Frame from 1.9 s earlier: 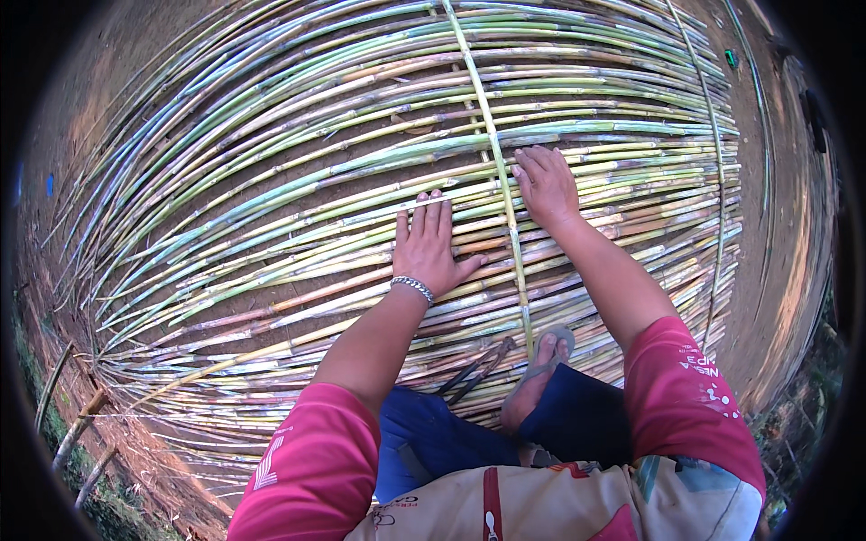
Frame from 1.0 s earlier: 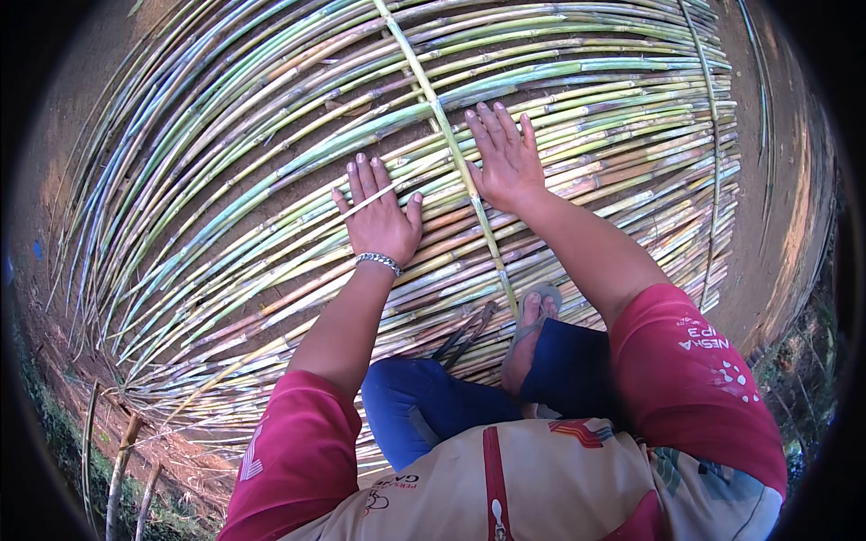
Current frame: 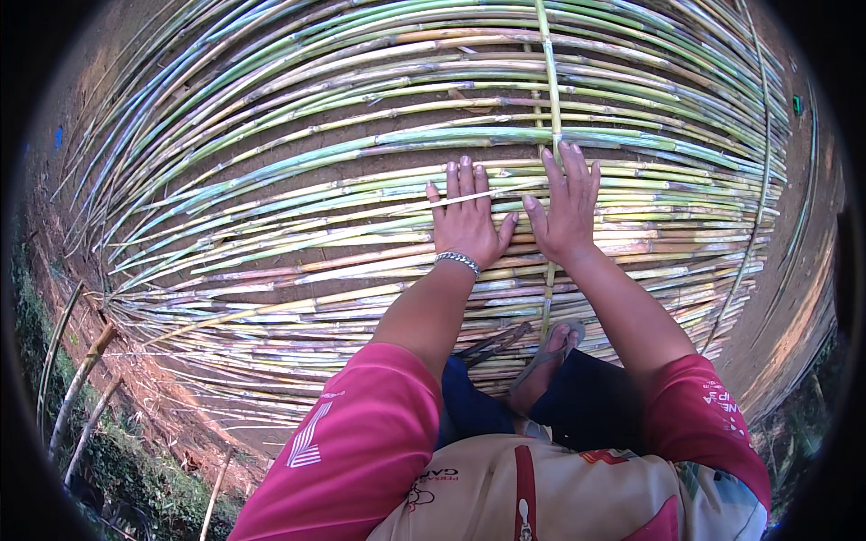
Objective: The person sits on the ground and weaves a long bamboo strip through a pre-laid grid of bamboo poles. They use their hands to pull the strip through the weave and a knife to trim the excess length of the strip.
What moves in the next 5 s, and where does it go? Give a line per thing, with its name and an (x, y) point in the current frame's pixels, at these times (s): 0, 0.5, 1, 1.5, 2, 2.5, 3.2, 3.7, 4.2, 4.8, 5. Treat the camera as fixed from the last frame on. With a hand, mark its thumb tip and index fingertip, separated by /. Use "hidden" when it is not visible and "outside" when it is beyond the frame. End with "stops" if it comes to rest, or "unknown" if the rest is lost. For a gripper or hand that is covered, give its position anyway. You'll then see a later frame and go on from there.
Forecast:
left hand: (510, 213)/(473, 167) (495, 218)/(479, 169) (377, 233)/(366, 213) (351, 234)/(350, 215) (352, 228)/(351, 218) (359, 223)/(353, 215) (326, 234)/(326, 217) (324, 226)/(318, 223) (345, 207)/(340, 203) (495, 213)/(458, 148) (495, 224)/(461, 151)
right hand: (529, 196)/(548, 153) (472, 224)/(495, 166) (468, 219)/(491, 164) (463, 221)/(487, 163) (467, 220)/(491, 162) (471, 220)/(496, 162) (470, 219)/(495, 163) (457, 224)/(486, 166) (474, 221)/(492, 170) (471, 218)/(474, 168) (478, 217)/(479, 167)

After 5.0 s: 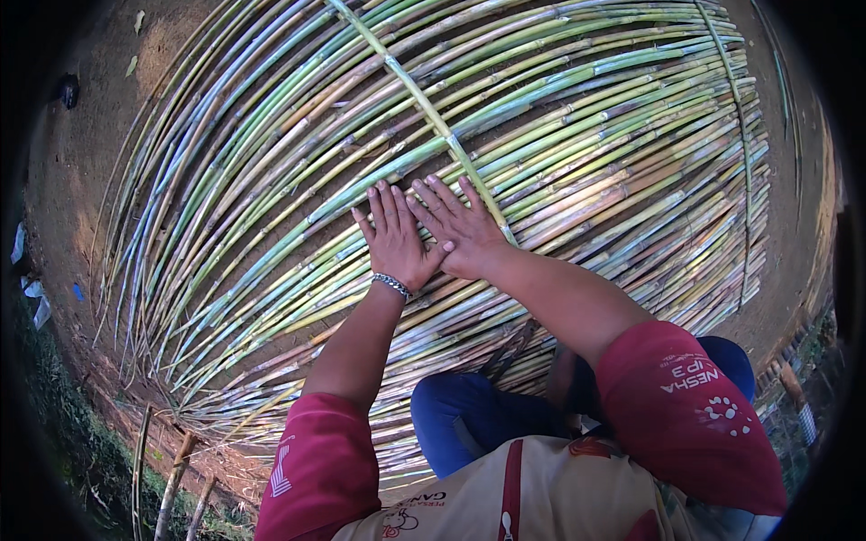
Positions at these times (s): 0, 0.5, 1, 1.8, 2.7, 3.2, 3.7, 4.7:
right hand: (433, 241)/(412, 196) (505, 93)/(522, 15) (504, 179)/(510, 132) (519, 198)/(525, 155) (505, 189)/(515, 140) (489, 130)/(504, 80) (486, 140)/(498, 90) (520, 371)/(525, 351)

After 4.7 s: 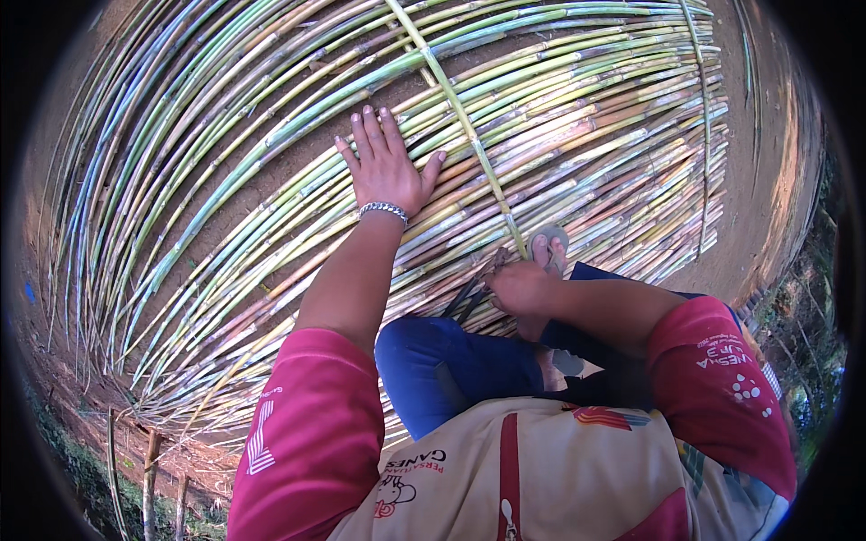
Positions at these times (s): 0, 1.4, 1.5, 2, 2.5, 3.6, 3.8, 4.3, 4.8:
metal pincers: (475, 287) (470, 195) (476, 200) (471, 206) stops
right hand: (494, 306)/(495, 286) (476, 237)/(491, 184) (488, 250)/(500, 194) (779, 243)/(781, 230) (568, 25)/(564, 5) (656, 152)/(657, 132) (630, 131)/(634, 115) (636, 170)/(637, 154) (615, 156)/(613, 143)

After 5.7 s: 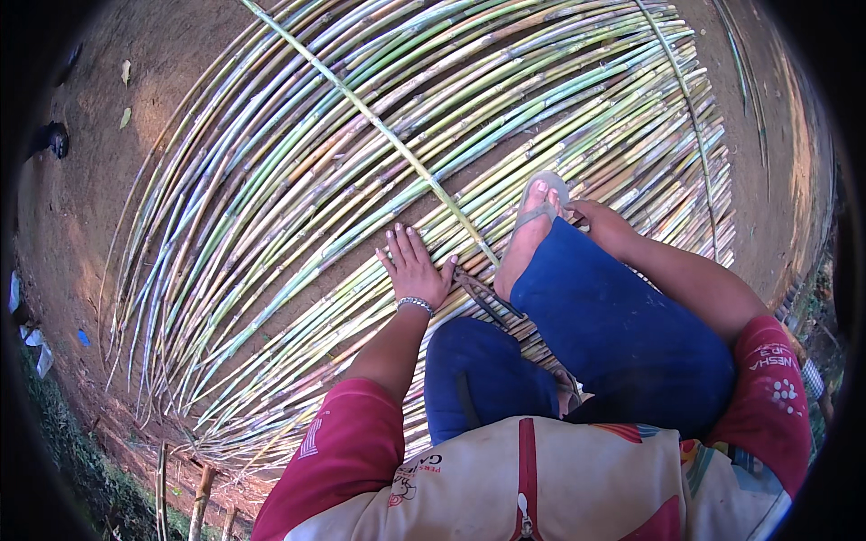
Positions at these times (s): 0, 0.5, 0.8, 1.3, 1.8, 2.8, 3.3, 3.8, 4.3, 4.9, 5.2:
thin tie wire: hidden hidden hidden hidden hidden hidden (575, 171) (497, 255) (510, 242) (499, 232) (481, 197)
left hand: (453, 256)/(405, 229) (456, 251)/(414, 225) (461, 246)/(419, 218) unknown
right hand: (573, 236)/(566, 205) (582, 140)/(572, 102) (654, 170)/(649, 129) (780, 290)/(788, 268) (645, 253)/(645, 233) (630, 240)/(626, 241) (600, 162)/(599, 157) (513, 255)/(501, 248) (532, 235)/(530, 228) (516, 233)/(516, 235) (516, 192)/(513, 192)

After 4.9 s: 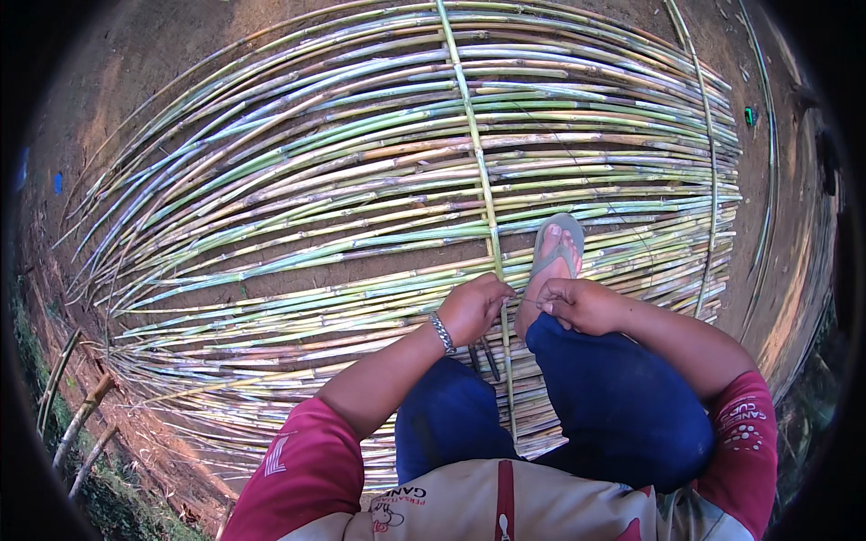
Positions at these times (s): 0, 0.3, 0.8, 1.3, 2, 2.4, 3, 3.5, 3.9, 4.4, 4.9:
thin tie wire: (530, 300) (524, 262) (516, 234) (517, 236) (514, 236) (515, 235) (518, 236) (518, 233) stops
left hand: (503, 300)/(510, 297) (490, 273)/(485, 268) (473, 260)/(468, 243) (476, 260)/(473, 243) (477, 257)/(475, 241) stops
right hand: (547, 307)/(543, 309) (556, 273)/(552, 271) (540, 242)/(531, 239) (539, 237)/(531, 239) (535, 238)/(525, 236) (536, 236)/(529, 239) (538, 237)/(531, 238) (535, 242)/(536, 239) (529, 243)/(529, 242) (535, 237)/(532, 240) (529, 242)/(522, 238)

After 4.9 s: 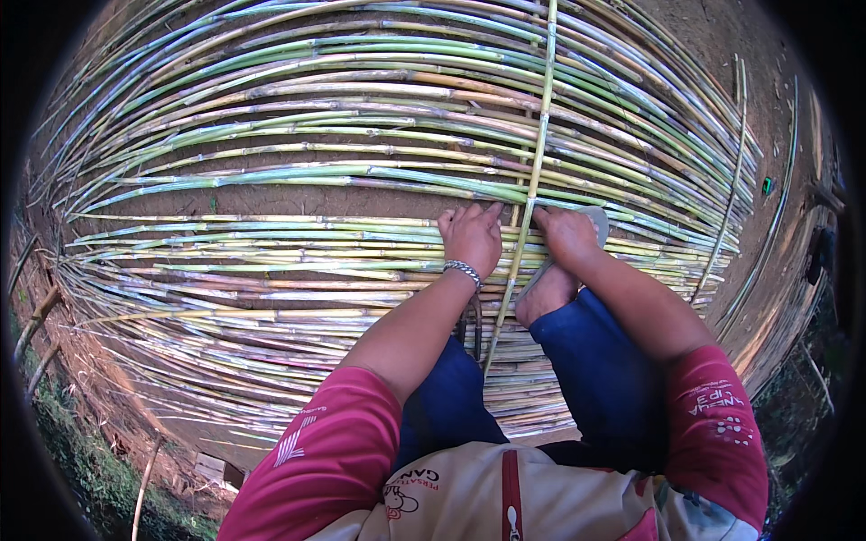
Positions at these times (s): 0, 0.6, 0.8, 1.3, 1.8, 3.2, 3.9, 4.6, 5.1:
thin tie wire: (532, 211) (535, 211) (532, 211) (535, 211) (537, 213) (531, 218) (523, 226) (523, 223) (533, 200)
left hand: (494, 223)/(497, 207) (495, 223)/(500, 206) (494, 223)/(499, 206) (494, 222)/(499, 205) (495, 223)/(503, 206) (523, 230)/(502, 207) (519, 235)/(504, 212) (502, 213)/(495, 207) (528, 172)/(524, 161)
right hand: (549, 226)/(540, 220) (544, 226)/(541, 222) (541, 225)/(540, 222) (537, 220)/(540, 219) (541, 225)/(540, 221) (535, 224)/(535, 224) (528, 234)/(532, 225) (538, 227)/(541, 227) (537, 231)/(541, 228)

